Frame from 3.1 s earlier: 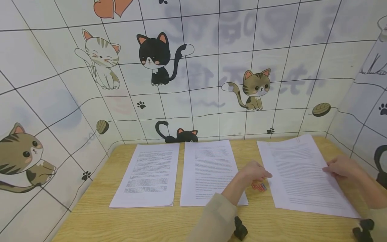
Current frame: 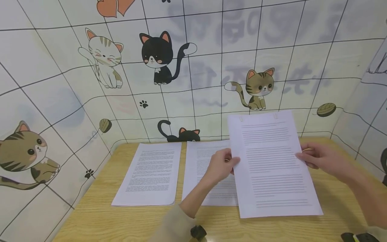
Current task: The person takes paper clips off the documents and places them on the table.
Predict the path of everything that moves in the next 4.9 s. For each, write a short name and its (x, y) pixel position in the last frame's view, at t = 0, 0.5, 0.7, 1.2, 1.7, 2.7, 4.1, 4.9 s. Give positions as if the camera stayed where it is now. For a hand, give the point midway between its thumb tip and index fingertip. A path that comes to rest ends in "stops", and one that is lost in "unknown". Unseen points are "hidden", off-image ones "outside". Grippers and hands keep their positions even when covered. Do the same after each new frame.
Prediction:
stack of printed white sheets: (270, 163) (250, 164) (241, 165) (227, 167) (219, 168) (218, 172) (218, 174) (213, 169)
yellow paper clip: (276, 116) (262, 118) (255, 119) (245, 121) (239, 121) (249, 133) (254, 135) (264, 133)
yellow paper clip: (241, 119) (227, 119) (220, 120) (206, 121) (198, 123) (203, 129) (205, 132) (195, 126)
left hand: (242, 159) (223, 158) (215, 160) (200, 163) (193, 163) (192, 163) (192, 164) (187, 160)
right hand: (298, 155) (281, 162) (273, 164) (258, 165) (250, 160) (256, 134) (261, 133) (271, 132)

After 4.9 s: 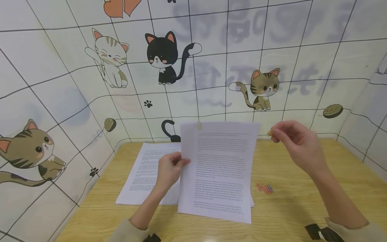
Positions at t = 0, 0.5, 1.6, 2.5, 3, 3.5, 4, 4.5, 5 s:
yellow paper clip: (270, 134) (268, 153) hidden hidden (263, 199) stops
right hand: (276, 133) (272, 152) (263, 189) (264, 195) (264, 179) (265, 160) (263, 143) (261, 133) (246, 130)

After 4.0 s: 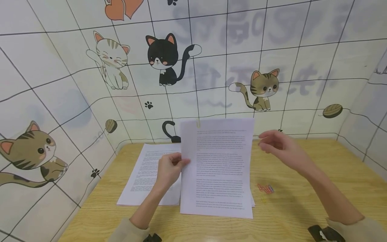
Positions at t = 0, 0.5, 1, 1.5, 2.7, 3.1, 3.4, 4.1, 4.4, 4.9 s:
stack of printed white sheets: (216, 167) (216, 168) (216, 168) (215, 170) (214, 175) (216, 177) (216, 178) (216, 176) (215, 175) (214, 172)
yellow paper clip: (198, 124) (201, 126) (203, 128) (206, 129) (211, 137) (212, 137) (213, 136) (219, 127) (220, 127) (230, 134)
right hand: (263, 142) (260, 133) (246, 130) (229, 129) (216, 135) (217, 134) (217, 133) (225, 126) (226, 127) (235, 133)

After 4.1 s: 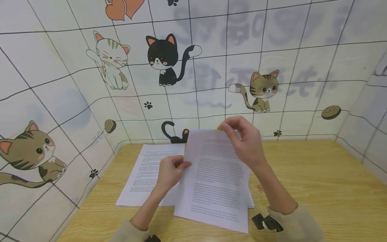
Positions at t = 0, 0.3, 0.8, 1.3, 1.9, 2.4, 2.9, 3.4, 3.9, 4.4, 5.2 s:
stack of printed white sheets: (215, 177) (215, 175) (214, 172) (214, 170) stops
yellow paper clip: (220, 128) (220, 128) (230, 135) (245, 144) (259, 155) (266, 168) (268, 179) (271, 191) (273, 198) stops
right hand: (225, 127) (227, 128) (235, 134) (250, 142) (263, 154) (268, 165) (270, 176) (272, 189) (275, 196) (273, 196) (273, 179)

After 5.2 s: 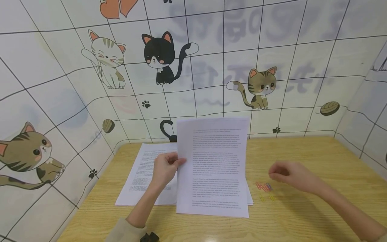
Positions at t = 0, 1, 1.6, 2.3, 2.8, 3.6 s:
stack of printed white sheets: (212, 166) (212, 166) (212, 164) (224, 160) (243, 154) hidden
left hand: (187, 160) (187, 160) (187, 159) (196, 158) (212, 158) unknown
right hand: (272, 177) (253, 152) (243, 160) (255, 153) (274, 145) unknown

